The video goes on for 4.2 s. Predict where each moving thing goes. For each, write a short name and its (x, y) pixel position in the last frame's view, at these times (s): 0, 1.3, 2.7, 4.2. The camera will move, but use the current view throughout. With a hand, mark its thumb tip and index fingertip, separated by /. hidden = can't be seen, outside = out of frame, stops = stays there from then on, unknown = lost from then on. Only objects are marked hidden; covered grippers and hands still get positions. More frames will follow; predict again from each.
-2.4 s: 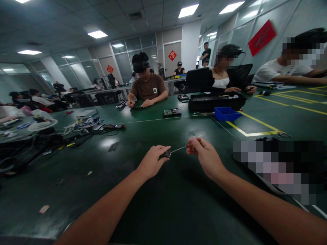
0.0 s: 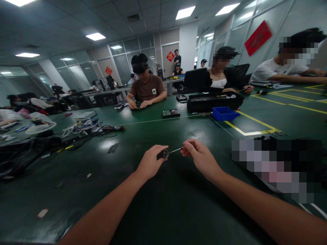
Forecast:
small red-handled screwdriver: (182, 148) (184, 148) (188, 143) (185, 146)
black cylindrical part with silver rim: (165, 154) (163, 153) (156, 143) hidden
left hand: (165, 158)/(169, 148) (164, 157)/(166, 149) (160, 145)/(161, 143) unknown
right hand: (184, 142)/(182, 145) (187, 143)/(184, 145) (193, 139)/(189, 140) (189, 140)/(186, 142)

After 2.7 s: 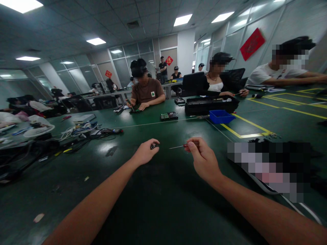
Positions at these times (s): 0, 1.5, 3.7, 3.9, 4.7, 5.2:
small red-handled screwdriver: (184, 146) (182, 149) stops
black cylindrical part with silver rim: (154, 146) hidden hidden hidden (46, 171) (150, 157)
right hand: (189, 142)/(186, 143) (186, 143)/(184, 145) (185, 144)/(183, 145) stops

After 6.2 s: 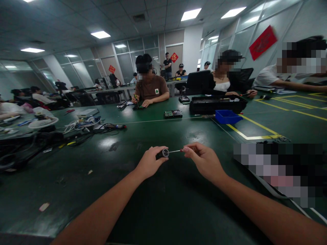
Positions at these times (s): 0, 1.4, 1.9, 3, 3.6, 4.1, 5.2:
right hand: (184, 147)/(183, 150) (186, 148)/(180, 148) (190, 141)/(187, 146) (188, 144)/(185, 146) stops

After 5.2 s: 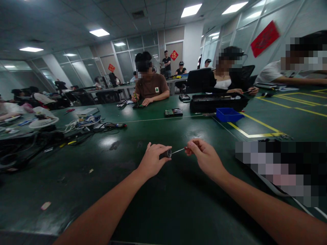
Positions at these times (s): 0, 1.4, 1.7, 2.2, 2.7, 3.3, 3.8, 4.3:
left hand: (169, 158)/(172, 147) (169, 159)/(172, 148) (169, 158)/(172, 147) (167, 157)/(171, 147) (170, 159)/(172, 147) (169, 155)/(170, 146) (170, 150)/(168, 151) (171, 156)/(170, 155)

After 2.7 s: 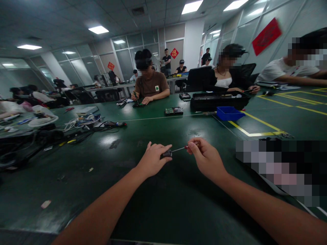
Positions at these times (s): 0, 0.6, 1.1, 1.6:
black cylindrical part with silver rim: (167, 154) (165, 150) (163, 148) (167, 152)
left hand: (170, 158)/(173, 145) (169, 154)/(170, 145) (171, 149)/(169, 150) (171, 155)/(170, 153)

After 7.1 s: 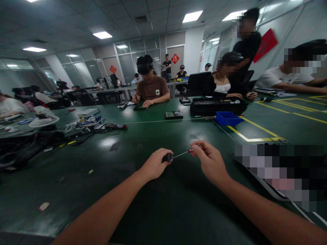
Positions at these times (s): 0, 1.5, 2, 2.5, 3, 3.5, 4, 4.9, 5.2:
left hand: (169, 162)/(173, 156) (170, 157)/(172, 148) stops

